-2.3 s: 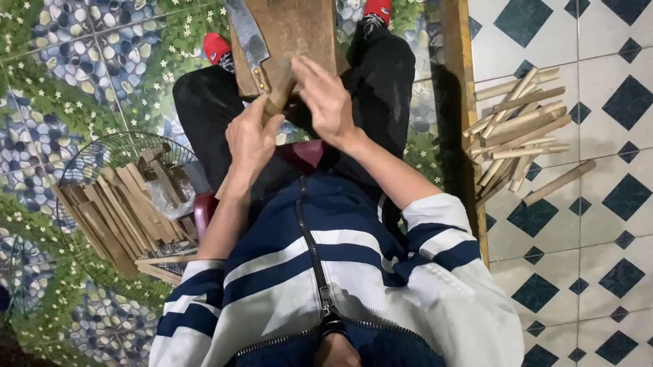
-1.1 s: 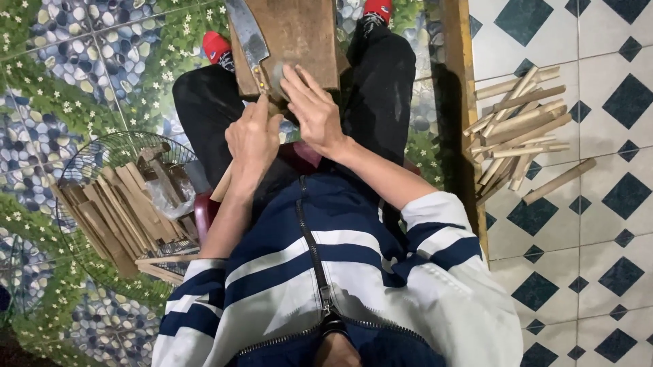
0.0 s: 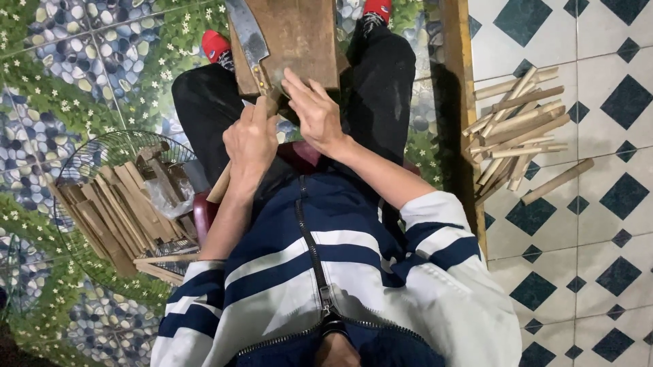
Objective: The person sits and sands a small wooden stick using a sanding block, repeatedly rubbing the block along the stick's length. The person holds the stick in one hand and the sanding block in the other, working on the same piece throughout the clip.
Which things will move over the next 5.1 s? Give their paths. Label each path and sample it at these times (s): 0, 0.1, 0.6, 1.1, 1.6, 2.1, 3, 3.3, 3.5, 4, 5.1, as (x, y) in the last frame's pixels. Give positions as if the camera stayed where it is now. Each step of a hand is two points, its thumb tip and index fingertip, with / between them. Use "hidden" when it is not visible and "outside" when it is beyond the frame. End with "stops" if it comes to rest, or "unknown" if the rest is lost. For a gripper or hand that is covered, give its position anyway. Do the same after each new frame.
flat wooden stick: (270, 105) (270, 106) (274, 104) (270, 105) (274, 104) (273, 102) (285, 108) (275, 112) (287, 112) (283, 111) (280, 105)
grey sanding block (folded sandpaper): (282, 82) (280, 82) (282, 79) (288, 84) (293, 77) (294, 79) (300, 66) (284, 85) (294, 71) (288, 76) (295, 71)
left hand: (274, 117)/(263, 100) (273, 118)/(266, 107) (275, 117)/(266, 99) (277, 115)/(262, 93) (281, 114)/(265, 94) (282, 113)/(268, 92) (286, 119)/(291, 108) (281, 113)/(276, 130) (287, 117)/(298, 118) (283, 114)/(284, 131) (273, 113)/(283, 120)
right hand: (294, 99)/(285, 81) (294, 96)/(283, 80) (296, 95)/(287, 78) (290, 96)/(281, 77) (300, 91)/(301, 105) (299, 92)/(303, 110) (304, 79)/(295, 85) (290, 96)/(282, 76) (298, 82)/(292, 58) (294, 86)/(289, 60) (301, 83)/(305, 101)

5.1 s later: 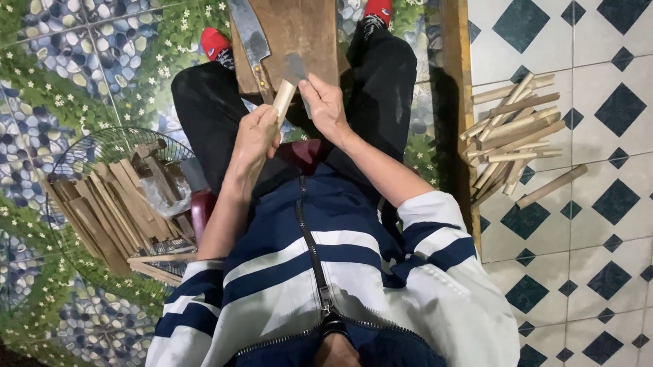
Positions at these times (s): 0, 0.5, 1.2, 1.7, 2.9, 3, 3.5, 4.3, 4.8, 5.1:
flat wooden stick: (281, 104) (282, 106) (276, 103) (283, 110) (273, 110) (282, 108) (279, 104) (287, 103) (298, 109) (291, 106)
grey sanding block (folded sandpaper): (297, 69) (297, 69) (294, 80) (293, 81) (277, 86) (293, 75) (291, 76) (309, 83) (312, 78) (306, 91)
left hand: (273, 112)/(283, 119) (274, 113)/(283, 121) (267, 110)/(278, 116) (273, 115)/(283, 122) (267, 114)/(263, 119) (273, 116)/(271, 119) (276, 119)/(275, 108) (286, 118)/(282, 105) (295, 124)/(292, 110) (290, 122)/(287, 110)
right hand: (303, 82)/(306, 100) (304, 80)/(312, 99) (301, 94)/(305, 113) (302, 88)/(304, 102) (292, 97)/(282, 84) (298, 85)/(289, 71) (297, 89)/(288, 73) (310, 74)/(315, 75) (313, 71)/(318, 77) (307, 82)/(313, 89)

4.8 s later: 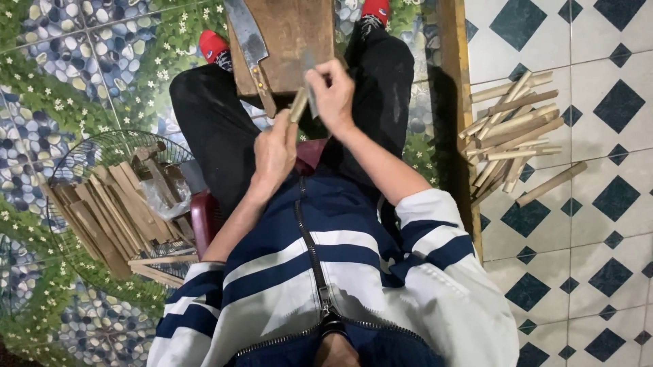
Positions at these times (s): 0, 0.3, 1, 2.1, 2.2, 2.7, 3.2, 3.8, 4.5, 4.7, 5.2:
grey sanding block (folded sandpaper): (309, 80) (303, 92) (316, 83) (307, 88) (300, 95) (302, 95) (303, 93) (313, 80) (306, 92) (316, 83) (314, 86)
right hand: (311, 72)/(316, 78) (305, 83)/(311, 90) (319, 66)/(326, 76) (308, 81)/(315, 87) (300, 86)/(304, 86) (302, 85)/(307, 91) (304, 82)/(311, 92) (314, 70)/(320, 77) (307, 86)/(311, 87) (318, 67)/(324, 73) (317, 70)/(325, 80)

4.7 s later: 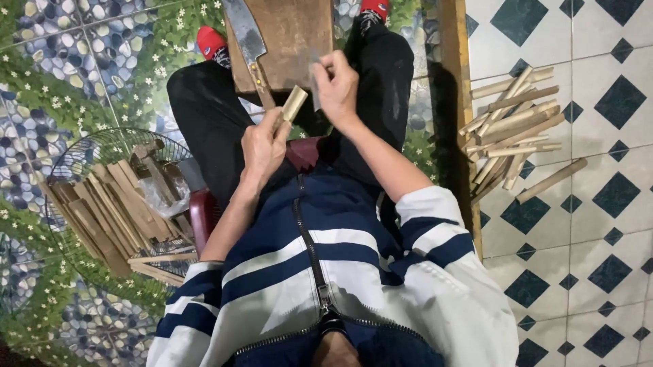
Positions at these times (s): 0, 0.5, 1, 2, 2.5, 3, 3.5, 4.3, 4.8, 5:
flat wooden stick: (291, 108) (290, 107) (287, 104) (288, 108) (287, 111) (286, 109) (287, 111) (281, 108) (283, 109) (277, 108)
grey sanding block (folded sandpaper): (314, 82) (312, 84) (314, 83) (305, 91) (324, 78) (306, 88) (302, 89) (308, 87) (315, 76) (296, 76)
left hand: (286, 125)/(286, 114) (284, 123)/(283, 111) (283, 121)/(281, 109) (283, 122)/(287, 111) (289, 120)/(283, 97) (293, 123)/(283, 111) (293, 126)/(283, 121) (286, 125)/(281, 122) (288, 122)/(278, 117) (283, 126)/(273, 119)
right hand: (316, 65)/(323, 71) (315, 69)/(323, 78) (317, 69)/(324, 79) (305, 83)/(312, 89) (325, 64)/(333, 72) (309, 80)/(315, 88) (302, 80)/(307, 85) (309, 76)/(314, 83) (313, 71)/(324, 76) (299, 88)/(306, 92)

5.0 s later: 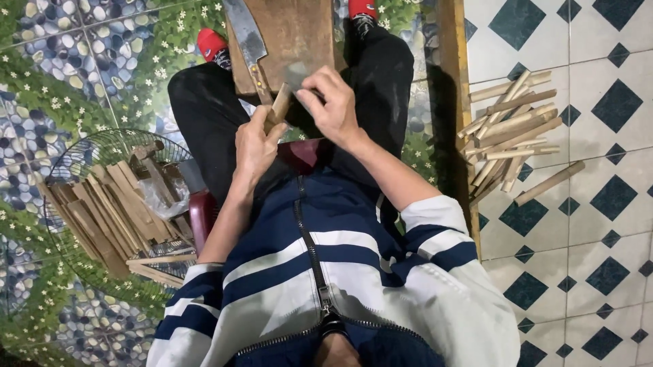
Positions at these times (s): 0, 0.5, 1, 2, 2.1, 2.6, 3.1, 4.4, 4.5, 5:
flat wooden stick: (278, 108) (288, 111) (291, 113) (277, 114) (277, 113) (276, 111) (242, 91) (278, 109) (276, 107) (281, 113)
grey sanding block (folded sandpaper): (297, 76) (304, 65) (307, 70) (313, 81) (304, 88) (301, 86) (297, 91) (318, 73) (317, 71) (294, 80)
left hand: (283, 127)/(273, 119) (289, 131)/(288, 117) (288, 133)/(288, 111) (280, 126)/(286, 96) (279, 127)/(287, 97) (277, 120)/(283, 95) (258, 104)/(251, 89) (281, 119)/(272, 100) (277, 117)/(270, 99) (286, 123)/(279, 108)
right hand: (300, 89)/(306, 93) (307, 75)/(305, 72) (310, 72)/(308, 69) (316, 69)/(318, 77) (306, 80)/(308, 86) (303, 83)/(309, 90) (298, 90)/(309, 96) (317, 69)/(324, 73) (319, 70)/(324, 76) (298, 82)/(302, 90)

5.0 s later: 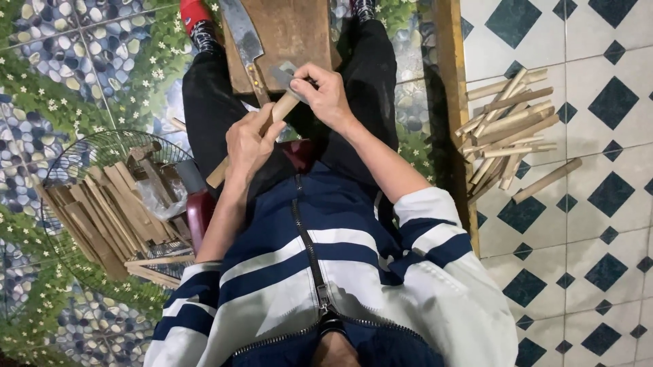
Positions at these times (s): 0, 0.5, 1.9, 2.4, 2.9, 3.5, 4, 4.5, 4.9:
grey sanding block (folded sandpaper): (290, 79) (287, 78) (289, 79) (285, 81) (294, 80) (291, 81) (277, 73) (284, 74) (291, 84)
left hand: (283, 122)/(275, 107) (285, 121)/(278, 102) (280, 117)/(276, 136) (276, 115)/(285, 114) (272, 116)/(280, 107) (279, 113)/(271, 90) (284, 118)/(274, 95) (289, 123)/(280, 97) (289, 130)/(281, 109)
right hand: (294, 81)/(298, 89) (291, 78)/(298, 88) (295, 82)/(300, 89) (290, 84)/(297, 95) (299, 76)/(311, 89) (289, 90)/(296, 78) (289, 86)/(284, 77) (296, 80)/(293, 76) (291, 83)/(289, 84)

